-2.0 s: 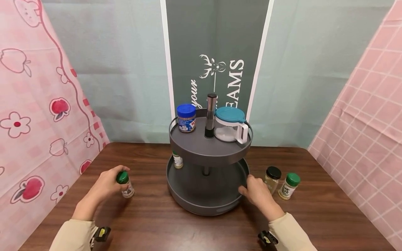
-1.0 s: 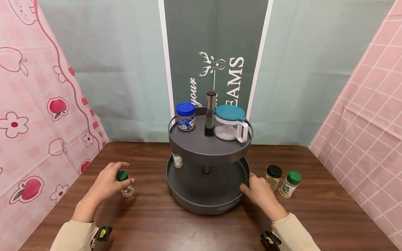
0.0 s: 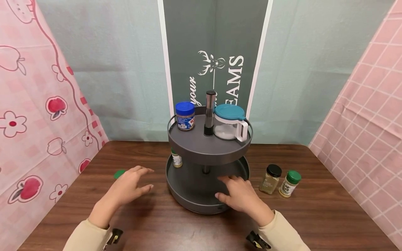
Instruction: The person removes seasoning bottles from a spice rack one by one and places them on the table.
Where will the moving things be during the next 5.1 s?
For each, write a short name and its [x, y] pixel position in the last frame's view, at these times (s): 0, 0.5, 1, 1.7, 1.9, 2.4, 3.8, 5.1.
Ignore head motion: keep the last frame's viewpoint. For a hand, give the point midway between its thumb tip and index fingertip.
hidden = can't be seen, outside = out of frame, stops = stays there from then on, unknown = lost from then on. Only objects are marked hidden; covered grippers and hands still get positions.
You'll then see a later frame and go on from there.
left hand: [155, 181] [160, 187] [161, 186] [161, 186] [162, 186] [166, 190] [183, 216] [188, 216]
right hand: [221, 189] [208, 198] [202, 207] [204, 208] [206, 209] [217, 209] [244, 198] [250, 191]

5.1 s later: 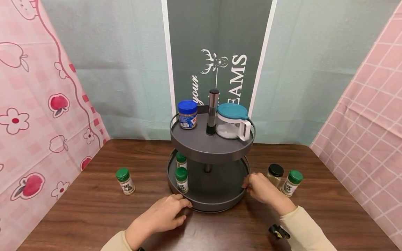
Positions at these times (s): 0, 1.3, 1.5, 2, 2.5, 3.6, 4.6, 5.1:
left hand: [190, 215] [176, 203] [174, 199] [170, 197] [172, 198] [188, 214] [201, 219] [201, 219]
right hand: [252, 190] [216, 208] [210, 207] [209, 209] [211, 209] [228, 209] [241, 202] [239, 200]

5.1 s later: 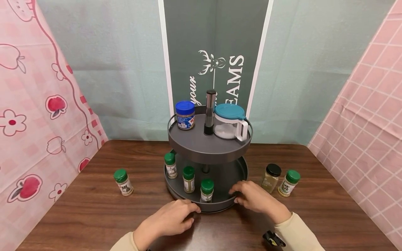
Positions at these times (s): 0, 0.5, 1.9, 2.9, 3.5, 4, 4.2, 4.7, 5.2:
green-capped seasoning bottle: [207, 191] [207, 191] [207, 191] [207, 194] [200, 194] [185, 192] [182, 193] [174, 196] [166, 195]
left hand: [199, 219] [200, 219] [216, 197] [217, 195] [212, 194] [194, 187] [191, 189] [179, 194] [171, 192]
right hand: [237, 200] [242, 182] [248, 184] stops

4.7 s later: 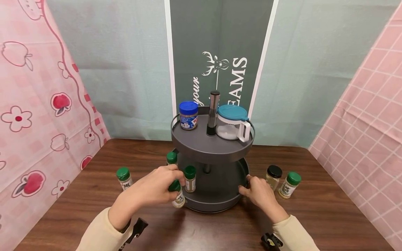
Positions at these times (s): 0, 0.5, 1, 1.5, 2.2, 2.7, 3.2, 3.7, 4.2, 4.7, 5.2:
green-capped seasoning bottle: [177, 195] [169, 194] [160, 190] [155, 184] [149, 175] [147, 174] stops
left hand: [182, 192] [174, 190] [165, 186] [158, 180] [151, 171] [149, 168] [149, 168] [149, 168] [156, 163] [169, 169] [185, 178]
right hand: [247, 185] [248, 187] [251, 185] [252, 189] stops

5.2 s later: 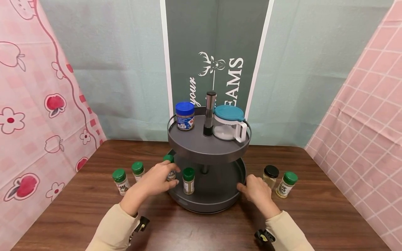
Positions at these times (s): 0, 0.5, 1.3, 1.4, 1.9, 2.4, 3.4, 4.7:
green-capped seasoning bottle: [188, 181] [188, 181] [190, 182] [190, 182] [187, 179] [184, 177] [169, 178] [141, 190]
left hand: [182, 179] [193, 175] [199, 179] [199, 180] [193, 179] [192, 175] [176, 174] [148, 187]

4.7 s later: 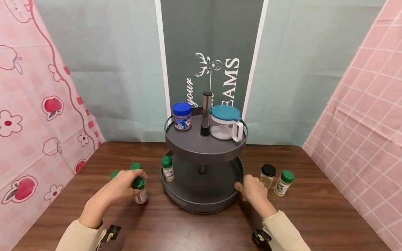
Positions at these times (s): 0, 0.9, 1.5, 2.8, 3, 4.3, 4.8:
left hand: [146, 188] [140, 187] [141, 186] [159, 172] [162, 168] [174, 166] [173, 166]

